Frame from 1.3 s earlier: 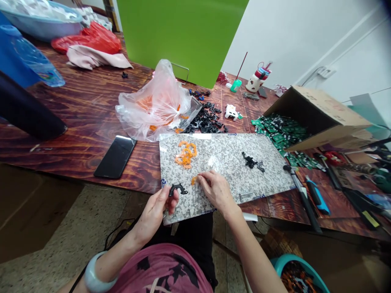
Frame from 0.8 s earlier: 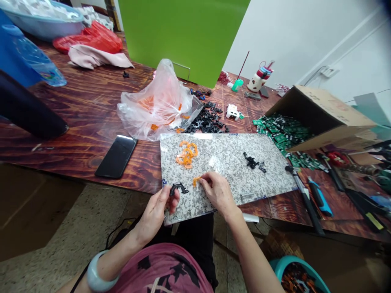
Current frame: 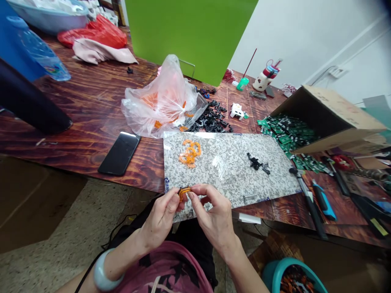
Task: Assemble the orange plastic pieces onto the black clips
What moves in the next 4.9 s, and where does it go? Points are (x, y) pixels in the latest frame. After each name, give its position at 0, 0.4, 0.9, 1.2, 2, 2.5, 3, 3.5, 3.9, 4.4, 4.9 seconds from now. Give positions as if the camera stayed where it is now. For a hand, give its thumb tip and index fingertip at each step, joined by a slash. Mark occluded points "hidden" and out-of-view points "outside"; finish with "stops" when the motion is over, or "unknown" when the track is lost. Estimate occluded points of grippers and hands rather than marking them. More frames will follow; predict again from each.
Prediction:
black plastic clip: (184, 190) (184, 190) (186, 195) (189, 201) (199, 205) hidden hidden hidden hidden hidden hidden
orange plastic piece: (184, 194) (184, 193) (187, 199) (188, 205) (199, 209) hidden hidden hidden hidden hidden hidden
black plastic clip: (265, 168) (265, 168) (265, 168) (265, 168) (265, 168) (265, 168) (265, 168) (268, 165) (245, 172) (193, 196) (187, 191)
left hand: (178, 195)/(185, 206) (182, 199)/(187, 204) (181, 202)/(185, 210) (183, 207)/(185, 218) (191, 207)/(198, 196) (192, 201)/(196, 194) unknown
right hand: (193, 195)/(190, 193) (194, 196)/(190, 194) (190, 202)/(189, 192) (191, 206)/(190, 206) (206, 212)/(204, 208) (305, 279)/(304, 278) (328, 269)/(329, 268) (271, 170)/(272, 167) (252, 179)/(249, 174) (209, 190)/(204, 183) (225, 158)/(225, 163)

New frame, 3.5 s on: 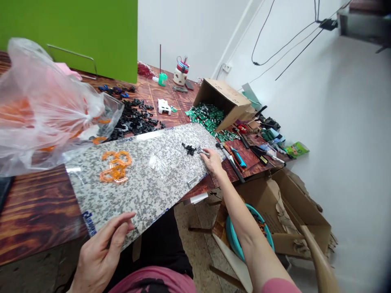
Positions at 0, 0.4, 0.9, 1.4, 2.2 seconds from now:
black plastic clip: (200, 151) (177, 166) (127, 219) (117, 218) (119, 211)
small white pin: hidden hidden hidden (160, 161) (129, 197)
left hand: (126, 228)/(132, 216) (122, 224)/(132, 214) (119, 222)/(131, 223) (107, 223)/(121, 216) (107, 218)/(124, 218)
right hand: (202, 154)/(203, 151) (183, 170)/(180, 167) (140, 204)/(133, 199) (161, 160)/(162, 164) (133, 199)/(130, 200)

